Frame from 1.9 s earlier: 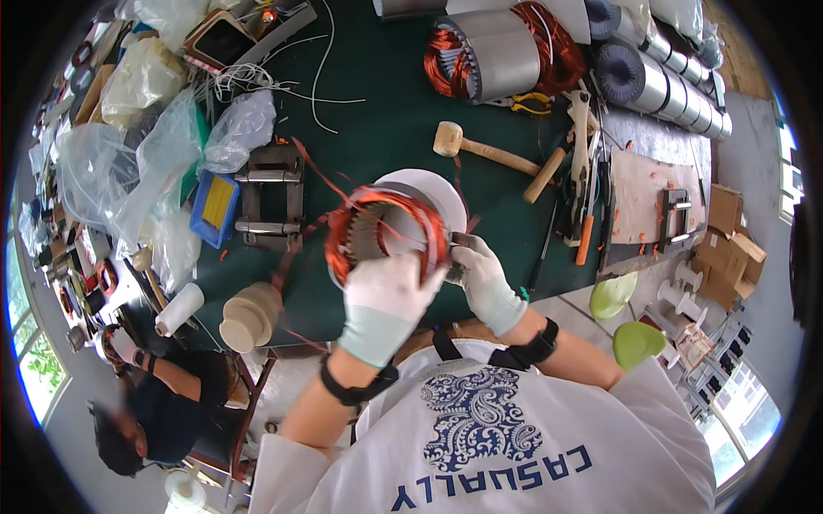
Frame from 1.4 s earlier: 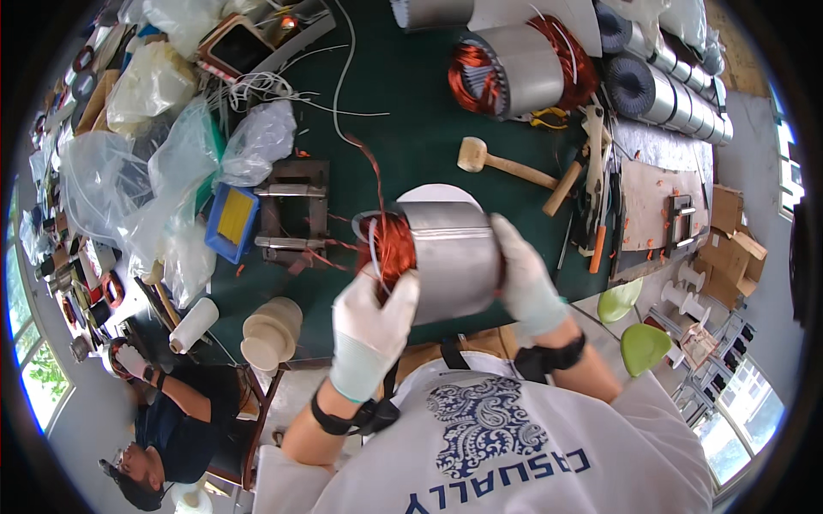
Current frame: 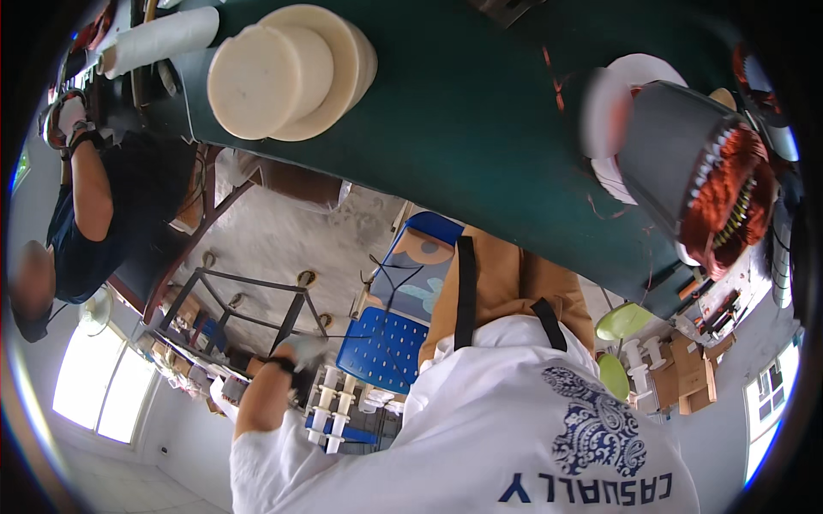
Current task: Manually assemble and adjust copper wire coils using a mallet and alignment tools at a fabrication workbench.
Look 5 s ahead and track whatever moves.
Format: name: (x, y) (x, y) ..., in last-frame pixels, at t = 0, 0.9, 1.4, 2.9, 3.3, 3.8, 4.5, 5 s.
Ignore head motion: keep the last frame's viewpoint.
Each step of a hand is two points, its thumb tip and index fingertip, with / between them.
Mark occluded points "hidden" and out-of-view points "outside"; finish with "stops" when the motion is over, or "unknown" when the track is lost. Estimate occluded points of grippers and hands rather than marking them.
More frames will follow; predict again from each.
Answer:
steel stator with copper windings: (688, 173) (688, 173) (688, 173) (597, 130) (588, 117) (668, 260) (657, 233) (654, 227)
mallet with black-taped handle: (737, 206) (737, 206) (737, 206) (737, 206) (737, 206) (753, 247) (778, 319) (734, 306)
left hand: (332, 353)/(324, 361) (442, 218)/(439, 213) (388, 184)/(385, 180) (541, 22)/(568, 27) (547, 23)/(574, 28) (623, 277)/(645, 279) (625, 274)/(632, 281) (624, 274)/(632, 282)
right hand: (583, 386)/(583, 380) (583, 339)/(581, 337) (550, 306)/(547, 304) (645, 161)/(657, 137) (719, 197)/(727, 186) (730, 265)/(738, 239) (732, 331)/(764, 313) (697, 337)/(723, 320)

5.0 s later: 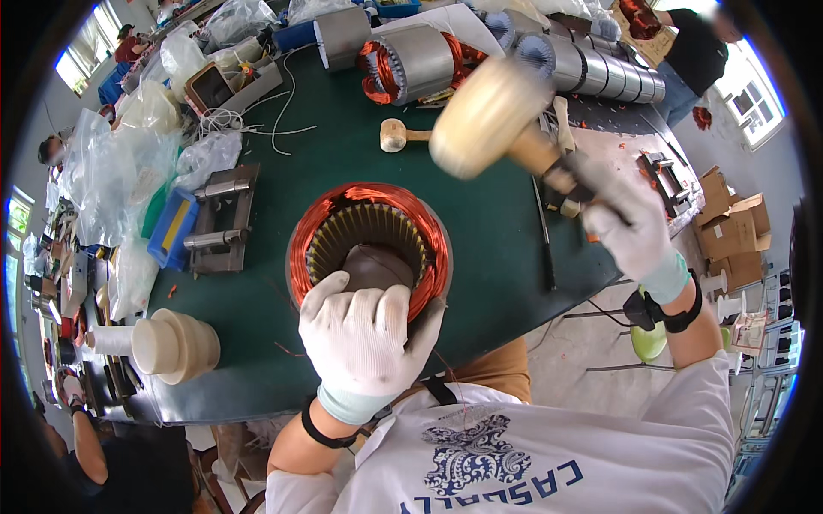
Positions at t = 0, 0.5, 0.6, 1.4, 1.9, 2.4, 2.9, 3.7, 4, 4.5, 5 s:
mallet with black-taped handle: (540, 154) (431, 138) (450, 137) (484, 195) stops
beige stepped plastic cylinder: (175, 346) (175, 346) (175, 346) (175, 346) (175, 346) (175, 346) (175, 346) (175, 346) (175, 346) (157, 313) (137, 296)
long flat metal rod: hidden hidden hidden hidden hidden hidden hidden hidden (638, 116) (574, 137) (549, 254)
left hand: (421, 304)/(403, 298) (389, 322)/(379, 301) (312, 362)/(311, 341) (362, 351)/(320, 277) (393, 333)/(351, 302) (410, 334)/(372, 304) (386, 328)/(367, 298) (436, 319)/(401, 287) (309, 328)/(265, 291) (186, 329)/(131, 306) (196, 230)/(175, 234)
right hand: (578, 219)/(562, 174) (495, 172)/(454, 128) (498, 177)/(469, 133) (566, 269)/(560, 249) (557, 123)/(557, 122) (528, 108)/(522, 102) (550, 99)/(545, 96) (556, 87)/(554, 87) (632, 119)/(625, 107) (562, 149)/(551, 151) (549, 253)/(535, 262)

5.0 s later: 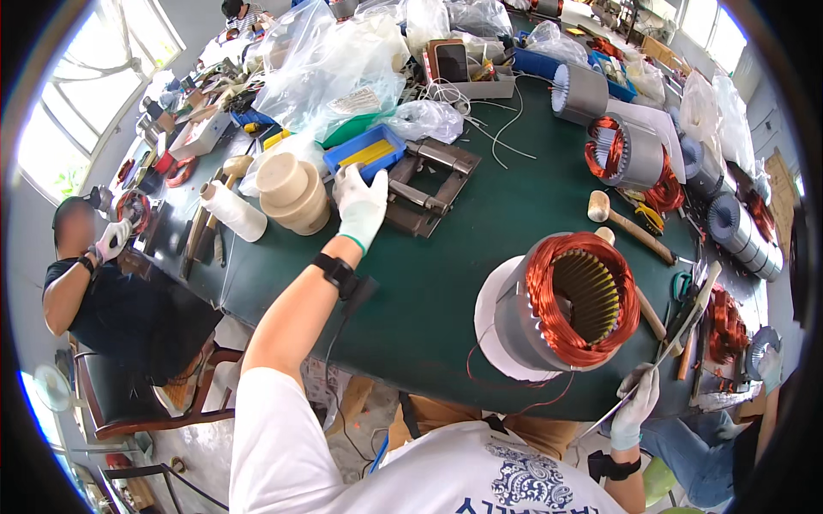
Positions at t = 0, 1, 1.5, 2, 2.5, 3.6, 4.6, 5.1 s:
long flat metal rod: (649, 370) (646, 373) (654, 368) (657, 365) (653, 371) (709, 373) (629, 324) (603, 340)
white insulation paper strips: hidden hidden hidden (399, 125) (370, 178) (382, 377) (587, 424) (572, 418)
blue bin with yellow strips: (365, 153) (439, 143) stops
metal twin-roller stand: (428, 186) (480, 187) stops
left hand: (384, 174)/(357, 163) (368, 256)/(350, 228) (397, 167)/(372, 152) (389, 138)/(398, 122) (375, 154)/(373, 154) (368, 388)/(382, 383) (574, 449)/(575, 428) (555, 418)/(564, 404)
right hand: (651, 369)/(636, 371) (645, 374)/(632, 375) (645, 376)/(631, 379) (644, 379)/(630, 383) (642, 379)/(629, 382) (650, 421)/(633, 410) (590, 406)/(576, 401) (583, 414)/(568, 397)

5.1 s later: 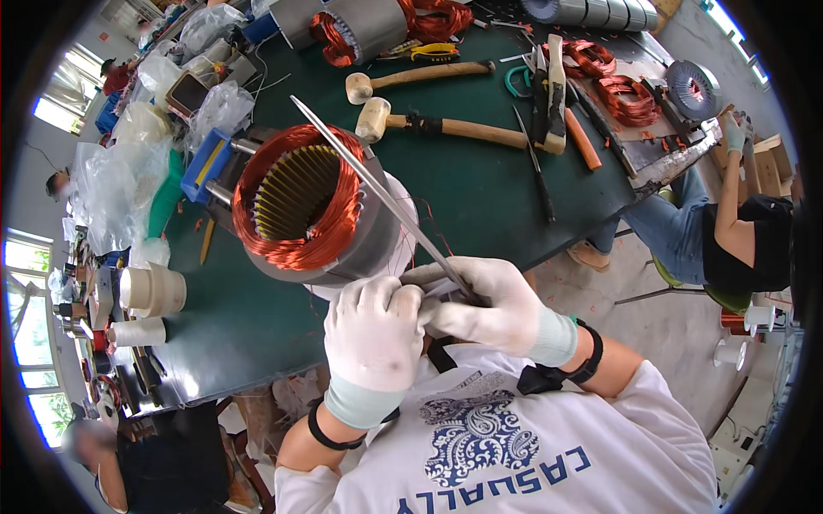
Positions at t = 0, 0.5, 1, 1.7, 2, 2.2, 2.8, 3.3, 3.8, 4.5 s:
long flat metal rod: (392, 206) (459, 169) (480, 205) (498, 219) (488, 264) (485, 254) (477, 234) (452, 217) (441, 219) (524, 249)
white insulation paper strips: (428, 306) (430, 303) (450, 316) (367, 234) (373, 221) (376, 220) (396, 190) (363, 191) (363, 191) (355, 249)
left hand: (421, 314)/(415, 296) (433, 306)/(414, 295) (447, 339)/(444, 318) (366, 260)/(358, 260) (358, 261)/(358, 249) (361, 258)/(365, 250) (385, 226)/(393, 220) (292, 144)/(304, 116) (298, 138)/(309, 123) (337, 270)/(325, 254)
right hand: (434, 294)/(409, 286) (438, 276)/(416, 282) (463, 295)/(456, 300) (567, 266)/(543, 250) (566, 293)/(528, 260) (575, 290)/(520, 251) (536, 260)/(498, 231) (493, 240)/(468, 212) (460, 238)/(441, 214) (574, 277)/(544, 240)

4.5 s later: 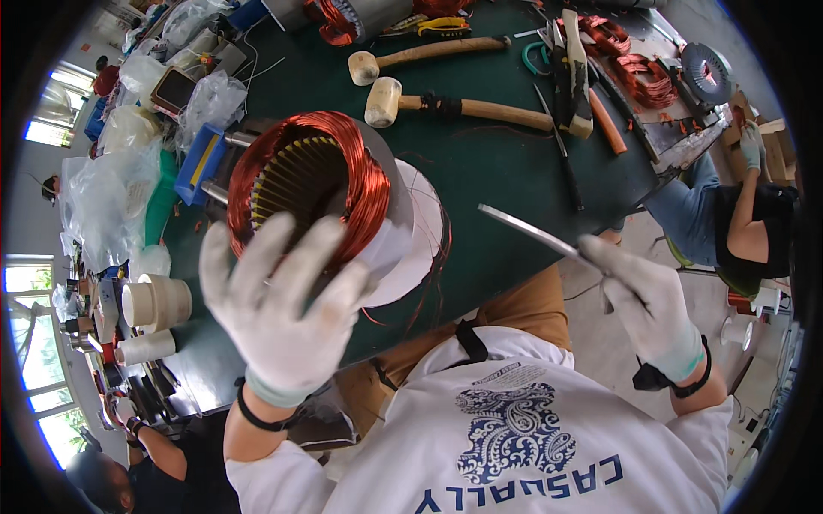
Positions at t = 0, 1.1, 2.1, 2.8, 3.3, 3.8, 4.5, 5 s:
steel stator with copper windings: (318, 195) (310, 190) (320, 183) (312, 212) (323, 229) (328, 237) (325, 222) (330, 218)
long flat metal rod: (559, 245) (453, 232) (429, 215) (474, 317) (501, 254) (491, 246) (503, 301) (523, 280)
white insulation paper strips: (379, 257) (388, 231) (377, 228) (345, 292) (320, 179) (324, 186) (394, 294) (431, 259)
left hand: (360, 281)/(345, 267) (372, 267)/(382, 226) (306, 230)/(299, 192) (318, 310)/(323, 303) (302, 182)/(291, 172) (298, 202)/(296, 183) (360, 323)/(366, 316) (407, 305)/(404, 285)
right hand: (610, 274)/(580, 236) (523, 268)/(465, 222) (499, 242)/(448, 210) (556, 334)/(496, 313) (588, 292)/(528, 250) (526, 262)/(493, 242) (576, 321)/(533, 298) (610, 315)/(553, 283)

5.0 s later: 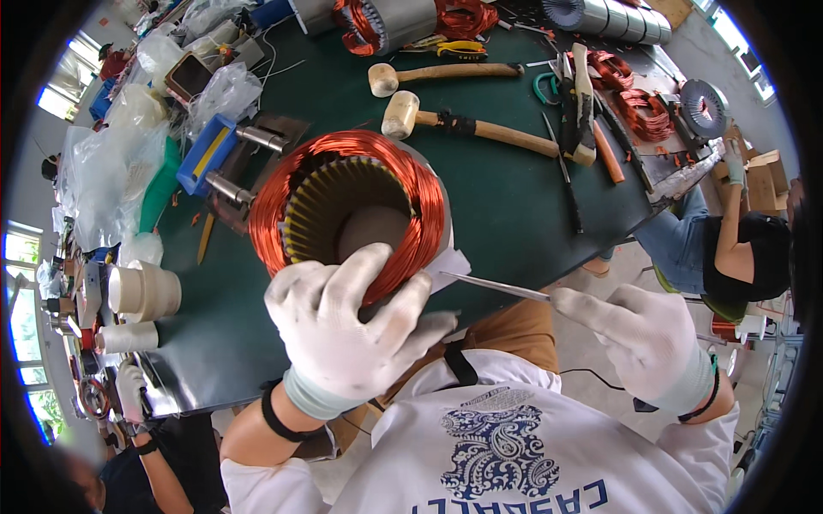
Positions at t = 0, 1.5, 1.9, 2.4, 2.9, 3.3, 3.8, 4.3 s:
steel stator with copper windings: (351, 218) (342, 208) (366, 233) (365, 190) (342, 225) (355, 219) (348, 201) (358, 213)
long flat metal rod: (534, 294) (524, 293) (499, 291) (504, 244) (522, 306) (509, 299) (474, 225) (502, 241)
white insulation paper strips: (445, 270) hidden (491, 299) (491, 299) (377, 315) (426, 278) (447, 213) (454, 233)
left hand: (419, 312)/(423, 290) (340, 182)/(365, 143) (352, 181)/(360, 149) (385, 258)/(404, 225) (345, 329)/(365, 317) (404, 299)/(416, 289) (433, 243)/(442, 232) (316, 145)/(332, 107)
right hand: (612, 330)/(563, 297) (534, 294)/(522, 282) (515, 279)/(506, 276) (520, 255)/(505, 227) (578, 335)/(545, 299) (574, 332)/(521, 298) (543, 251)/(487, 214) (543, 277)/(510, 235)

